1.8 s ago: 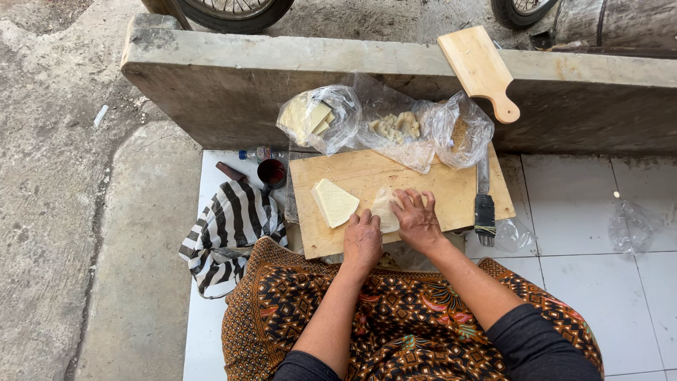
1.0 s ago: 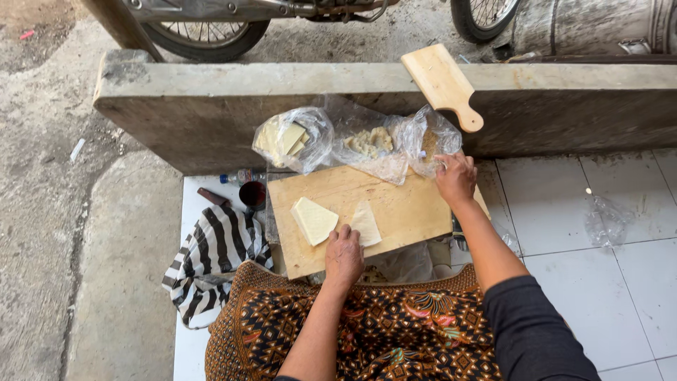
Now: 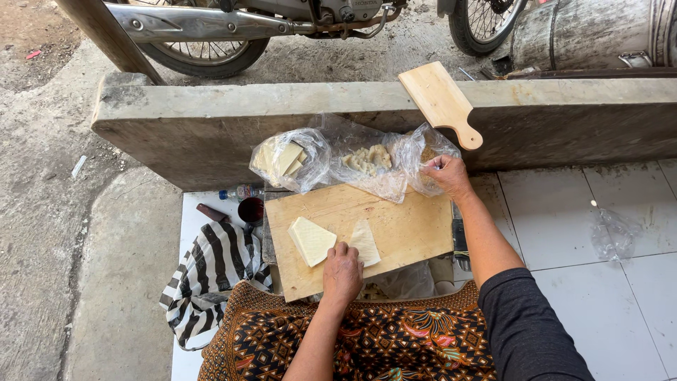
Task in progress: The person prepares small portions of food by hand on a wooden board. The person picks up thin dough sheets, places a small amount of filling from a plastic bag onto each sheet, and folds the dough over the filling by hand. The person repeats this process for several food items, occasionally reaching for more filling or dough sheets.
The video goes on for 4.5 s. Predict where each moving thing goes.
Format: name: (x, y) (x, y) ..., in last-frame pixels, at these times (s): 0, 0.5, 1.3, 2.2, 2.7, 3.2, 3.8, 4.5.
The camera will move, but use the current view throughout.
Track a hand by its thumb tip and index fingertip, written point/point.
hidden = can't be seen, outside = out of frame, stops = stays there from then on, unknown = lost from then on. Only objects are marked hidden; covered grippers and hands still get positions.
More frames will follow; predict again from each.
small white plastic spoon: (436, 164) hidden hidden (433, 165) (370, 243) (361, 252) (428, 174) (421, 177)
left hand: (361, 263)/(355, 256) (361, 262)/(354, 255) (361, 262)/(354, 255) (360, 262)/(354, 253) (347, 260)/(339, 260) (345, 258)/(340, 261) (345, 256)/(344, 252) (354, 252)/(348, 245)
right hand: (422, 169)/(428, 168) (415, 176)/(415, 170) (429, 167)/(427, 164) (438, 167)/(440, 163) (377, 239)/(376, 236) (373, 244)/(370, 240) (436, 174)/(437, 168) (390, 238)/(398, 242)

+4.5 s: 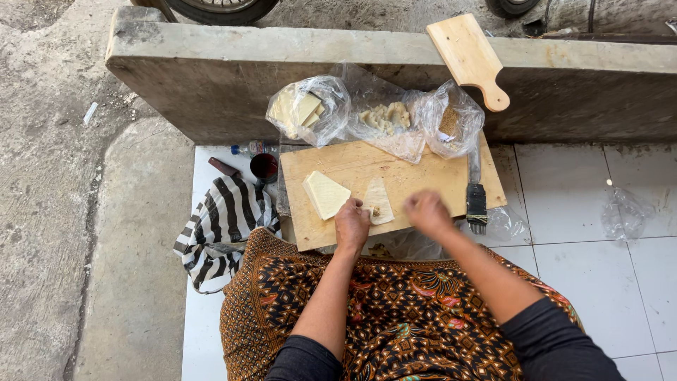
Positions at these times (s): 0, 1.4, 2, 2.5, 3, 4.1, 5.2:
thin triangular dough sheet: (377, 202) (374, 200) (374, 197) (374, 202) (374, 200) (371, 196) (402, 257)
left hand: (367, 212)/(361, 205) (366, 214)/(370, 210) (368, 212)/(367, 208) (366, 214)/(364, 212) (359, 215)/(363, 215) (368, 218)/(363, 192) (319, 230)/(319, 231)
right hand: (404, 201)/(412, 206) (384, 214)/(383, 210) (384, 215)/(380, 208) (380, 214)/(384, 212) (382, 212)/(381, 209) (372, 220)/(375, 195) (393, 239)/(408, 241)

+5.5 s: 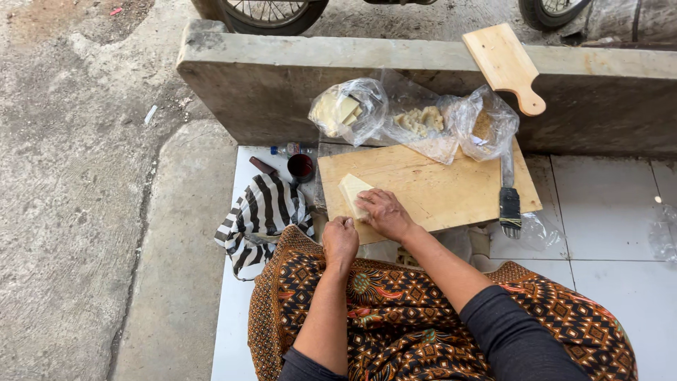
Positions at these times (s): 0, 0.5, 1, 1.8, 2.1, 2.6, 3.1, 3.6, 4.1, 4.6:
thin triangular dough sheet: hidden (396, 181) (406, 200) (402, 202) (412, 201) (420, 187) (424, 204) (425, 206) (424, 203) (418, 208)
thin triangular dough sheet: hidden hidden hidden hidden hidden (394, 211) (388, 195) (377, 191) (369, 198) (369, 198)
left hand: (350, 219)/(349, 219) (355, 211)/(354, 210) (376, 214)/(373, 214) (374, 206)/(370, 204) (389, 210)/(385, 215) (381, 207)/(382, 204) (376, 189)/(380, 184) (388, 204)/(369, 186) (410, 235)/(411, 220) (407, 234)/(409, 217)
right hand: (363, 217)/(361, 203) (407, 170)/(406, 168) (414, 190)/(413, 191) (402, 223)/(403, 214) (420, 206)/(419, 205) (434, 189)/(434, 187) (440, 199)/(435, 194) (426, 146)/(413, 130) (446, 186)/(429, 181) (433, 209)/(421, 188)

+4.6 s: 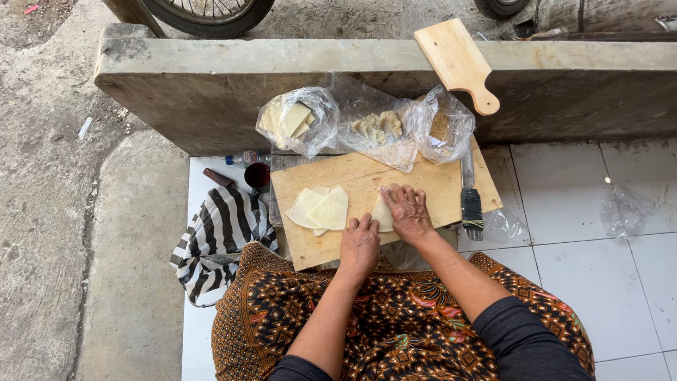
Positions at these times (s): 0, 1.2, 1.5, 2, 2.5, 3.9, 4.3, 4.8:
small white plastic spoon: (436, 142) (436, 142) (436, 142) (437, 137) (434, 136) hidden (439, 129) (400, 202)
right hand: (398, 211)/(385, 190) (414, 211)/(396, 193) (418, 202)/(411, 205) (441, 142)/(443, 139) (445, 139)/(444, 138) (437, 127)/(435, 130) (444, 128)/(445, 124) (406, 198)/(403, 195)

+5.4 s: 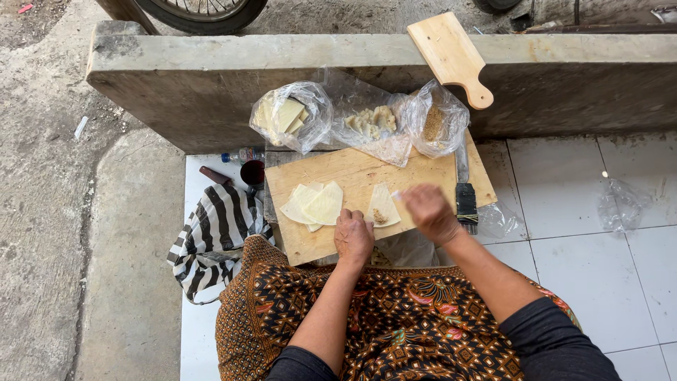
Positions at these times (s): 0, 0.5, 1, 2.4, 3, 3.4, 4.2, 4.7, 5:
thin triangular dough sheet: (382, 207) (382, 207) (383, 208) (379, 203) (380, 203) (379, 200) (380, 197) (380, 195) (372, 192)
small white plastic spoon: (397, 196) (431, 145) (439, 144) stops
left hand: (370, 224)/(360, 219) (368, 218)/(362, 217) (370, 213)/(368, 207) (372, 219)/(374, 216) (370, 217)/(371, 212) (372, 210)/(369, 208) (367, 214)/(371, 208) (376, 220)/(370, 193) (369, 211)/(368, 190)
right hand: (407, 200)/(404, 194) (442, 142)/(445, 139) (393, 226)/(403, 224) (385, 216)/(384, 209) (384, 220)/(384, 211) (381, 209)/(384, 206) (384, 215)/(380, 204) (381, 223)/(382, 200) (375, 204)/(381, 178)

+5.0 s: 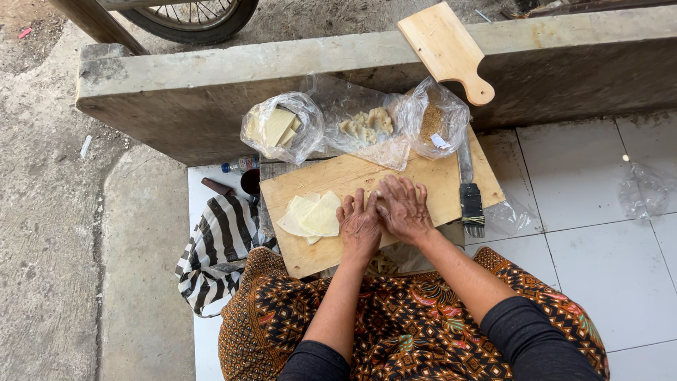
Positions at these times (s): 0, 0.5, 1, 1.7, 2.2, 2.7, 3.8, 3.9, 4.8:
thin triangular dough sheet: (374, 197) (385, 186) hidden hidden hidden hidden hidden hidden hidden
thin triangular dough sheet: (323, 215) (323, 215) (323, 215) (327, 214) (366, 215) stops
stack of triangular dough sheets: (301, 216) (301, 216) (311, 213) (314, 211) (320, 212) (313, 216) stops
left hand: (374, 213)/(373, 193) (355, 209)/(353, 197) (320, 221)/(308, 214) (312, 224)/(303, 215) (325, 214)/(318, 206) (365, 229)/(364, 224) stops
right hand: (380, 206)/(385, 180) (386, 192)/(390, 182) (356, 238)/(357, 226) (336, 214)/(336, 210) (381, 224)/(372, 209) (377, 147)/(362, 133) (390, 215)/(369, 194) (392, 221)/(376, 196) (396, 221)/(369, 210)

